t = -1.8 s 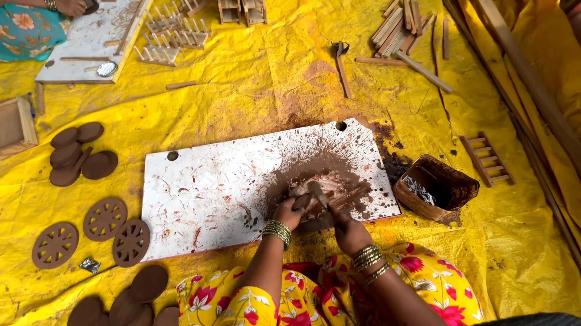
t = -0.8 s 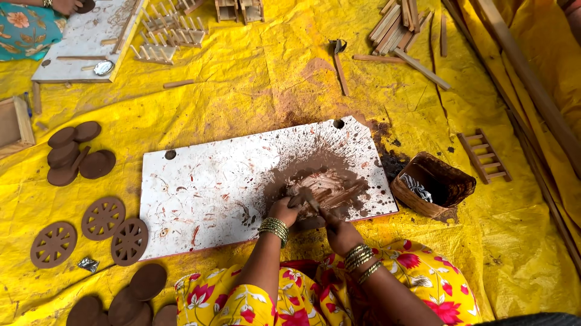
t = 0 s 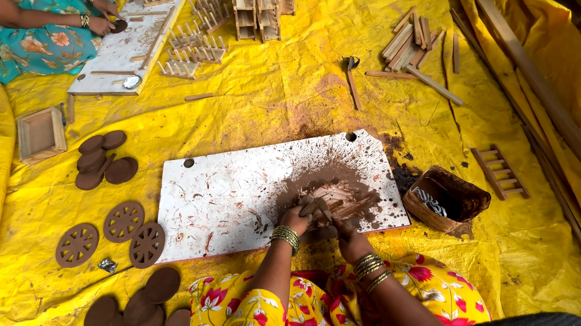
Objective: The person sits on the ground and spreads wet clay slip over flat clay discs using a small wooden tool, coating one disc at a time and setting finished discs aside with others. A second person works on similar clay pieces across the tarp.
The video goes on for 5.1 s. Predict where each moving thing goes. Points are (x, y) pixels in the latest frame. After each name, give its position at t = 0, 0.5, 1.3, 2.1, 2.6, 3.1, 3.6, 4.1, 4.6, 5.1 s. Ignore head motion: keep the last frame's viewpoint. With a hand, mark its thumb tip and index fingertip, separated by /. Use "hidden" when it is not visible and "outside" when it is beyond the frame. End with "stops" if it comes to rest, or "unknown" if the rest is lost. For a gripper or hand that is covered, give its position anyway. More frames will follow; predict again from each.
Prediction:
red-handled brush: (333, 219) (329, 215) (333, 210) (322, 240) (327, 232) (331, 221) (331, 222) (329, 222) (328, 218) (331, 211)
brown clay disc: (309, 209) (302, 204) (308, 205) (298, 214) (301, 218) (308, 205) (310, 210) (306, 206) (303, 202) (308, 200)
left hand: (311, 216)/(309, 208) (307, 202)/(301, 196) (307, 208)/(308, 199) (286, 189)/(293, 213) (292, 195)/(295, 210) (308, 209)/(307, 197) (315, 219)/(308, 215) (311, 212)/(309, 207) (306, 201)/(302, 196) (307, 204)/(301, 189)
right hand: (339, 235)/(331, 217) (336, 231)/(330, 213) (341, 229)/(336, 213) (328, 250)/(318, 232) (333, 249)/(324, 235) (339, 236)/(330, 218) (341, 241)/(334, 231) (338, 240)/(331, 222) (336, 232)/(329, 215) (337, 225)/(330, 207)

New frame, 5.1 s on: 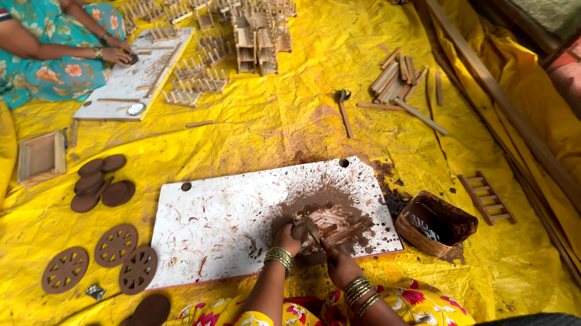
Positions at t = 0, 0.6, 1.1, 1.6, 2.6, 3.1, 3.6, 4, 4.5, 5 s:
left hand: (299, 234)/(293, 220) (303, 234)/(300, 223) (302, 234)/(299, 223) (288, 222)/(290, 219) (295, 242)/(285, 227) (282, 214)/(284, 217) (286, 215)/(289, 216) (289, 216)/(287, 216) (285, 210)/(281, 215) (290, 214)/(291, 219)
right hand: (329, 257)/(322, 238) (331, 260)/(322, 240) (333, 257)/(327, 239) (328, 262)/(323, 244) (326, 263)/(323, 248) (333, 243)/(333, 239) (331, 244)/(327, 241) (327, 250)/(326, 246) stops

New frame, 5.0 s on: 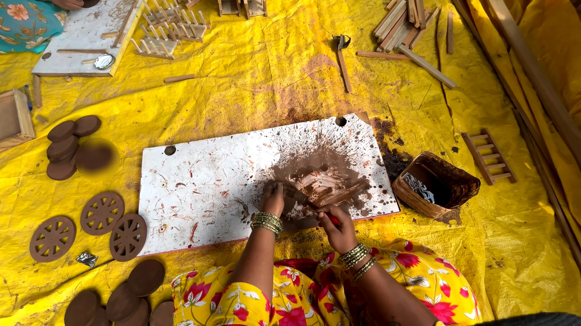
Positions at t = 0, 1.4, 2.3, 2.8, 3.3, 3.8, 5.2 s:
red-handled brush: (314, 206) (318, 198) (321, 196) (327, 191) (323, 192) (322, 194) (315, 199)
brown clay disc: (284, 198) (287, 186) (288, 187) (290, 188) (292, 184) (291, 184) (281, 193)
left hand: (281, 178)/(283, 182) (291, 190)/(286, 189) (291, 187)/(285, 182) (294, 192)/(286, 183) (291, 190)/(286, 185) (292, 190)/(286, 185) (279, 193)/(283, 187)
right hand: (320, 215)/(319, 214) (330, 207)/(323, 201) (329, 203)/(325, 199) (340, 196)/(332, 190) (335, 194)/(330, 192) (325, 198)/(321, 194) (321, 205)/(316, 201)

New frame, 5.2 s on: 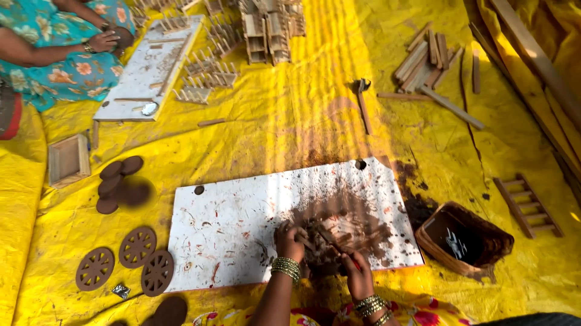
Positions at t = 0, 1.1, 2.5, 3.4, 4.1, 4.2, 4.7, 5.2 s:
red-handled brush: (338, 247) (344, 249) (342, 242) (338, 249) (355, 247) (369, 244) (371, 256) (354, 257)
brown clay disc: (301, 237) (310, 226) (314, 226) (312, 234) (313, 233) (313, 233) (321, 231) (322, 228)
left hand: (299, 237)/(303, 231) (318, 230)/(304, 218) (317, 222)/(317, 213) (306, 215)/(312, 216) (310, 215)/(315, 216) (308, 212)/(313, 214) (312, 205)/(322, 209) (319, 209)/(326, 216)
right hand: (344, 254)/(339, 249) (355, 242)/(342, 245) (371, 240)/(357, 239) (348, 246)/(337, 242) (370, 245)/(360, 241) (381, 243)/(373, 237) (390, 250)/(381, 247) (375, 249)/(364, 249)

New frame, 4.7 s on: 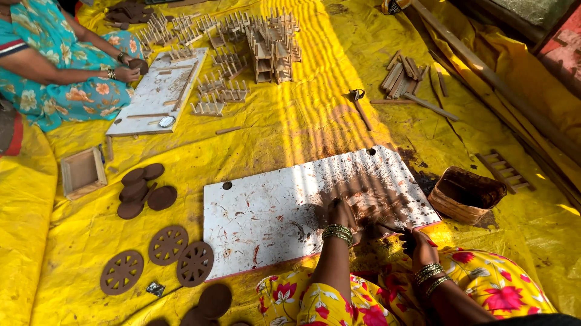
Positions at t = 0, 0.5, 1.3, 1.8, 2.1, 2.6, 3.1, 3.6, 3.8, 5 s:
red-handled brush: (398, 231) (381, 235) (370, 222) (367, 220) (368, 218) (364, 222) (361, 223) (371, 212) (378, 212) (372, 217)
brown clay disc: (349, 213) (349, 209) (340, 217) (330, 222) (329, 221) (332, 219) (328, 220) (338, 223) (338, 222) (333, 223)
left hand: (339, 187)/(346, 193) (345, 191)/(351, 198) (343, 211)/(333, 208) (326, 207)/(321, 211) (323, 208)/(321, 212) (326, 209)/(327, 213) (328, 214)/(320, 217) (334, 220)/(327, 217) (333, 221)/(327, 218) (339, 231)/(324, 225)
right hand: (415, 221)/(405, 221) (401, 222)/(389, 227) (380, 220)/(373, 220) (369, 214)/(369, 224) (378, 210)/(368, 214) (373, 211)/(363, 215) (368, 211)/(360, 216) (387, 201)/(379, 207) (387, 204)/(383, 210) (382, 208)/(375, 215)

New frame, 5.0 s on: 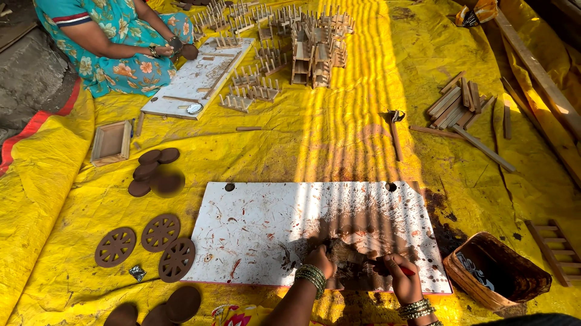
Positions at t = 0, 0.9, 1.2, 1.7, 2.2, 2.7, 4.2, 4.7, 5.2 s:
red-handled brush: (374, 262) (371, 251) (369, 251) (364, 250) (361, 253) (358, 260) (360, 265) (370, 272) (367, 266)
left hand: (335, 264)/(322, 252) (341, 257)/(333, 246) (340, 261)/(334, 246) (336, 264)/(331, 248) (330, 249)/(331, 240) (338, 250)/(331, 246) (319, 238)/(322, 240) (317, 247)/(324, 254) (317, 250)/(320, 250)
right hand: (388, 255)/(378, 260) (388, 248)/(377, 250) (385, 246)/(374, 249) (377, 243)/(367, 249) (368, 246)/(364, 248) (365, 259)/(360, 260) (373, 257)/(361, 263) (378, 269)/(371, 276) (373, 268)/(376, 276)

